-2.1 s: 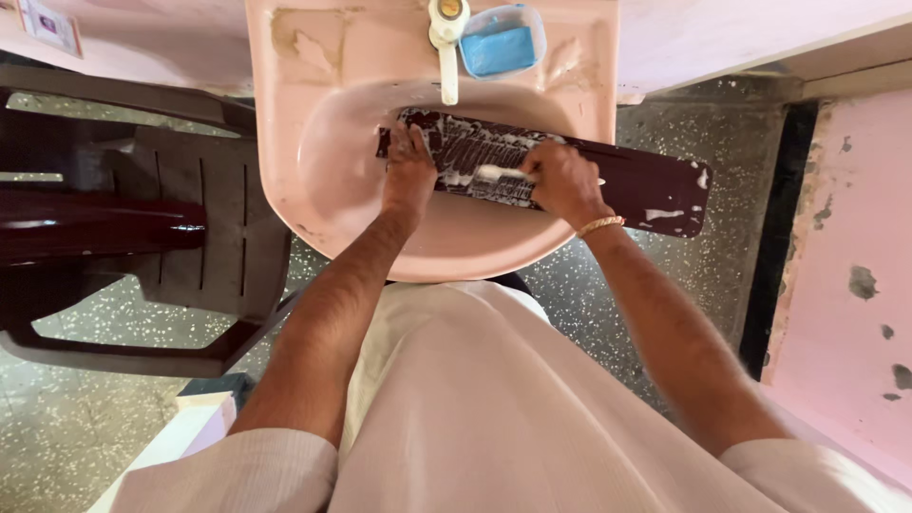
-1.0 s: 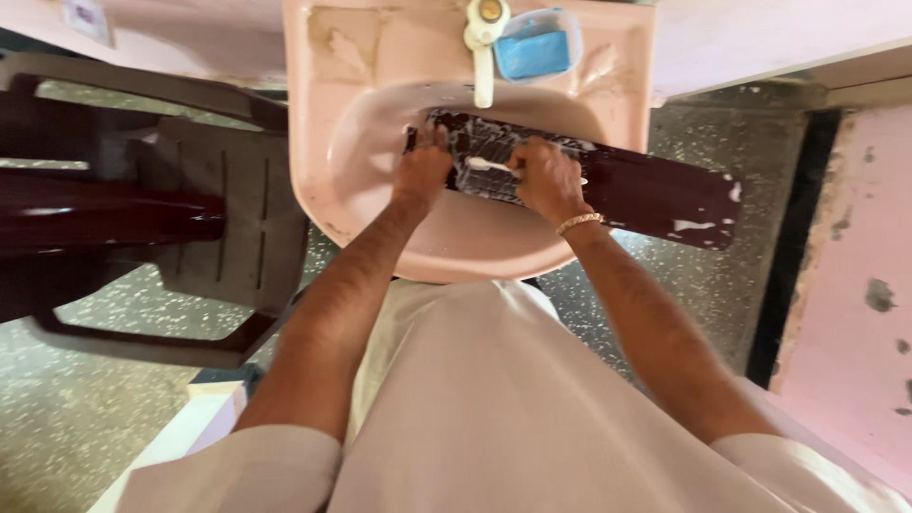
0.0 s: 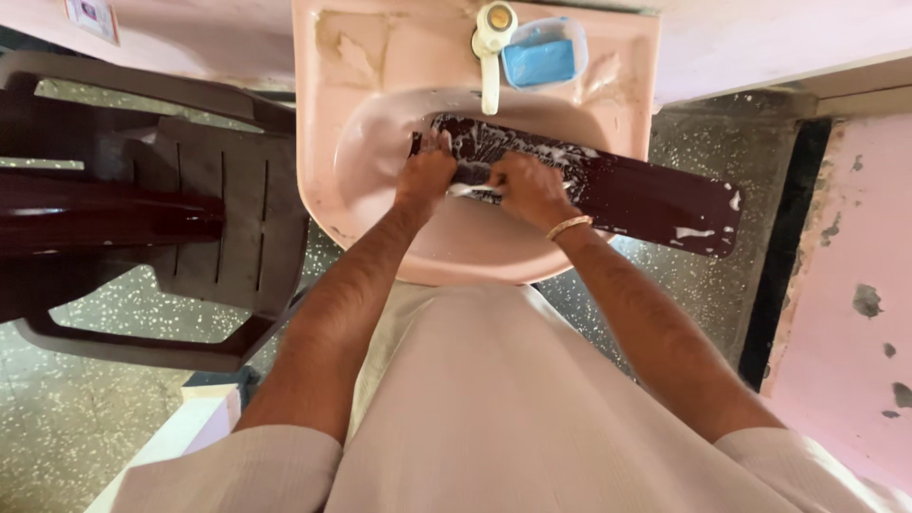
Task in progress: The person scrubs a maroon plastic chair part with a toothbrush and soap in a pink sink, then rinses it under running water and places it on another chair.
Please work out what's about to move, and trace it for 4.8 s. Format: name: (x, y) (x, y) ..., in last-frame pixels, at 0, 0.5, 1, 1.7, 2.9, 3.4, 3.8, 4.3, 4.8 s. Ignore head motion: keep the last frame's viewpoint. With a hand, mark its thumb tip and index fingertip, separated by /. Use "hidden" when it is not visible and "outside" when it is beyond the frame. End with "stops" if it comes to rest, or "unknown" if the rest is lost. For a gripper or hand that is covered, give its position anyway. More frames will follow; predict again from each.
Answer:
long maroon blade-shaped panel: (579, 182) (577, 186) (573, 187) (579, 198) (584, 204) (585, 205) (572, 209) (505, 170) (513, 176)
white and green toothbrush: (493, 187) (523, 179) (604, 205) (588, 203) (526, 199) (534, 193) (565, 185) (493, 151) (548, 175)
left hand: (436, 179)/(437, 139) (433, 172)/(442, 134) (425, 170)/(441, 138) (436, 176)/(443, 144) (437, 186)/(441, 158) (439, 182)/(443, 142) (425, 197)/(440, 146) (354, 203)/(348, 146) (405, 215)/(400, 142)
right hand: (505, 186)/(497, 186) (534, 181)/(527, 179) (616, 200)/(605, 204) (592, 196)/(591, 196) (526, 187)/(528, 188) (548, 193)/(540, 191) (574, 192)/(573, 184) (508, 158)/(504, 147) (556, 180)/(554, 174)

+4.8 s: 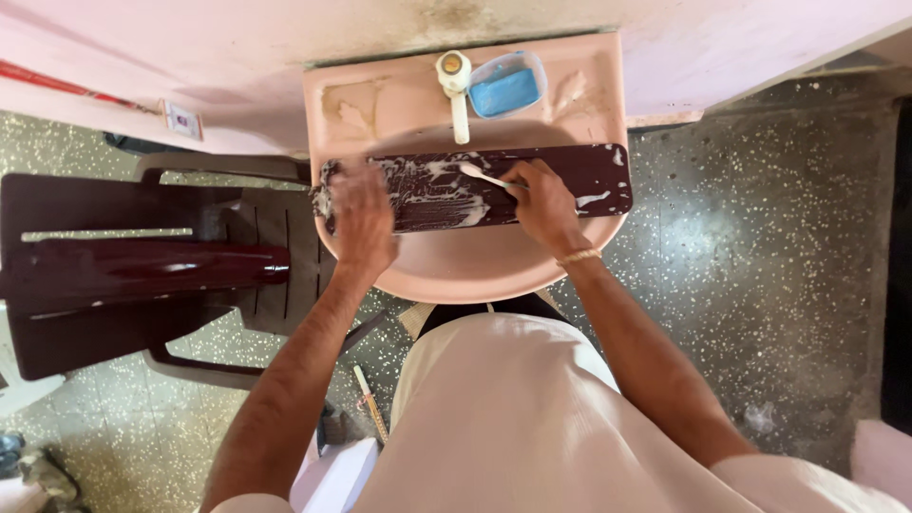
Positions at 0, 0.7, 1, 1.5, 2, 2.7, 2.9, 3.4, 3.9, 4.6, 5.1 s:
long maroon blade-shaped panel: (473, 188) (448, 191) (425, 202) (411, 202) (407, 207) stops
white and green toothbrush: (500, 182) (518, 184) (490, 203) (430, 204) (448, 203) (453, 194) (440, 207) (431, 221) (477, 202) (449, 251) (480, 237)
left hand: (386, 234)/(370, 171) (430, 236)/(418, 152) (414, 244)/(405, 160) (414, 242)/(393, 163) (424, 249)/(385, 171) (432, 257)/(386, 168) (432, 259)/(386, 168) (433, 256)/(394, 168) (420, 250)/(394, 170) (419, 252)/(397, 179) (421, 250)/(400, 179)
right hand: (509, 187)/(506, 181) (526, 203)/(523, 184) (497, 226)/(498, 211) (445, 221)/(441, 212) (456, 211)/(449, 203) (453, 214)/(444, 202) (463, 208)/(457, 198) (457, 221)/(447, 215) (484, 219)/(480, 213) (480, 249)/(471, 244) (493, 252)/(489, 236)

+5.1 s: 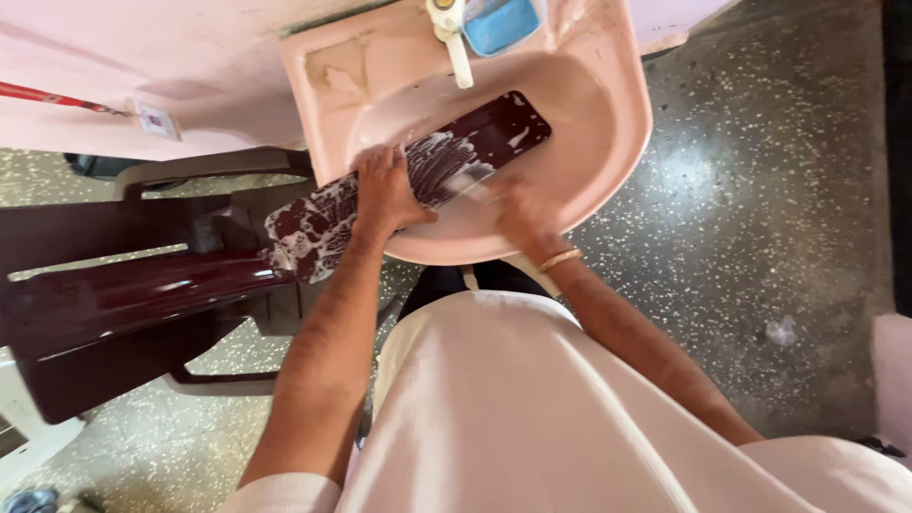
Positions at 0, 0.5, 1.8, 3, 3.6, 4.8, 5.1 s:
white and green toothbrush: (492, 197) (475, 207) (447, 191) (418, 177) (488, 141) (490, 132) (490, 133)
left hand: (432, 219)/(397, 148) (432, 220)/(395, 144) (411, 144)/(403, 147) (384, 140)/(388, 119) (407, 145)/(410, 131) (406, 145)/(419, 126) (408, 146)/(414, 135)
right hand: (508, 209)/(501, 194) (496, 201)/(480, 193) (478, 190)/(467, 182) (449, 178)/(440, 171) (502, 163)/(494, 148) (516, 135)/(506, 129) (526, 136)/(513, 129)

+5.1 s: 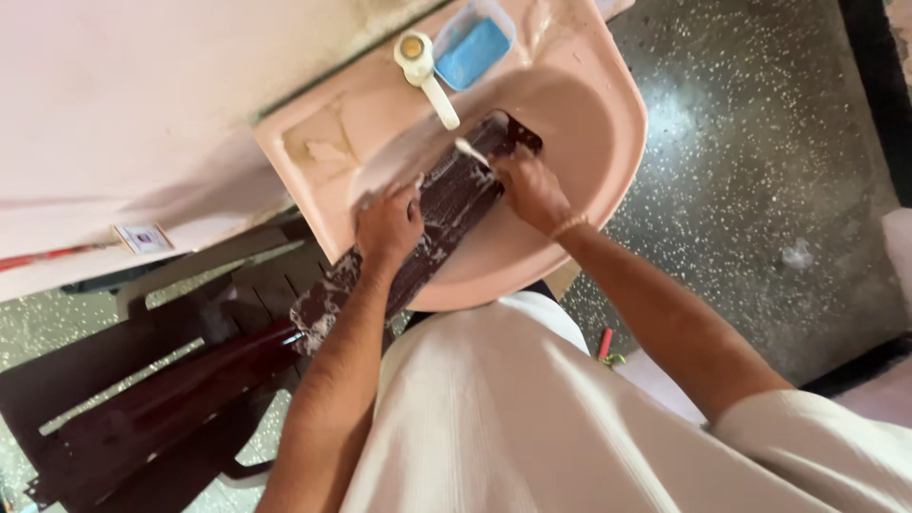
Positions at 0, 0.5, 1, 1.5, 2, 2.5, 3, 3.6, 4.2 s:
white and green toothbrush: (490, 165) (529, 141) (523, 145) (511, 157) (504, 168) (530, 166) (505, 194) (537, 163) (473, 198)
left hand: (416, 201)/(419, 188) (417, 192)/(410, 182) (417, 196)/(406, 197) stops
right hand: (527, 160)/(512, 156) (533, 156)/(525, 147) (524, 154)/(518, 146) (537, 160)/(524, 151) (529, 177)/(518, 163) (534, 181)/(526, 169) (527, 200)/(520, 179) (540, 174)/(540, 157) (506, 194)/(501, 188)

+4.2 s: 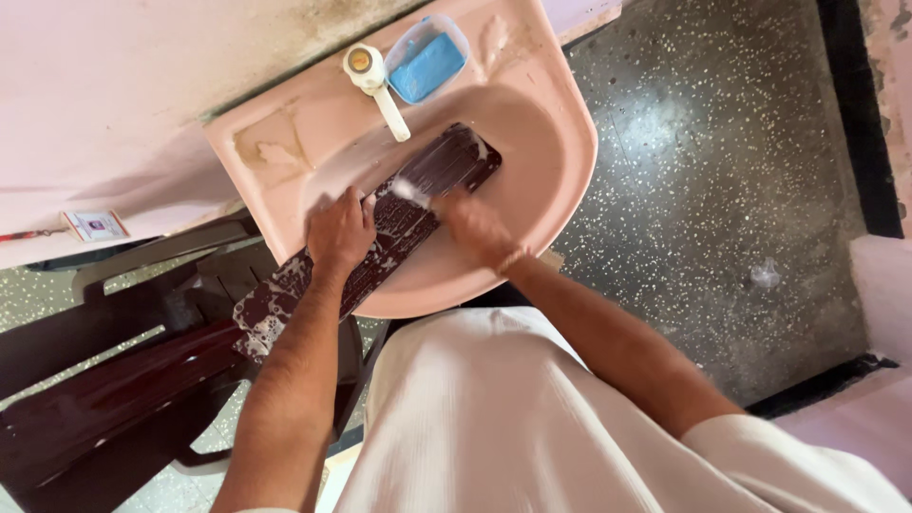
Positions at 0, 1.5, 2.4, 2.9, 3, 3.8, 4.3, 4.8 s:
white and green toothbrush: (432, 204) (485, 196) (471, 213) (489, 187) (490, 194) (504, 164) (503, 167) (496, 164)
left hand: (371, 200)/(356, 200) (405, 230)/(371, 188) (421, 242)/(380, 166) stops
right hand: (464, 201)/(460, 194) (491, 209)/(488, 204) (489, 217)/(477, 205) (512, 205)/(500, 186) (509, 202)/(500, 173) (502, 204)/(507, 174) (500, 198)/(503, 166) (499, 195)/(495, 164)

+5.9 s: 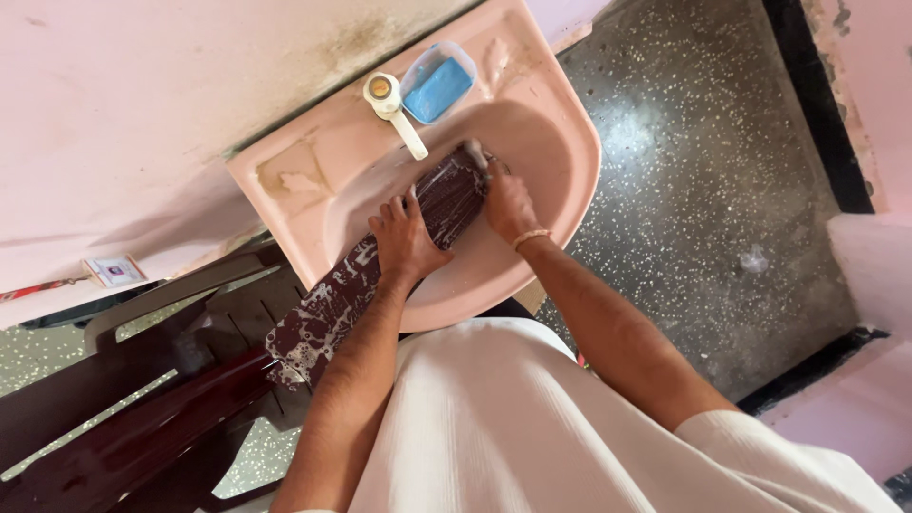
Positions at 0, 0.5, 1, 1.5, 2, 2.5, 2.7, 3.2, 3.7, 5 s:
white and green toothbrush: (489, 171) (482, 173) (490, 173) (479, 184) (470, 200) (478, 187) (494, 176) (494, 172) (509, 185) (509, 190)
right hand: (490, 186)/(485, 168) (485, 196)/(480, 172) (499, 197)/(489, 177) (494, 209)/(490, 180) (493, 207)/(486, 195) (500, 207)/(489, 184) (502, 182)/(512, 185) (501, 187)/(491, 160) (515, 209)/(517, 181) (509, 205)/(519, 185)

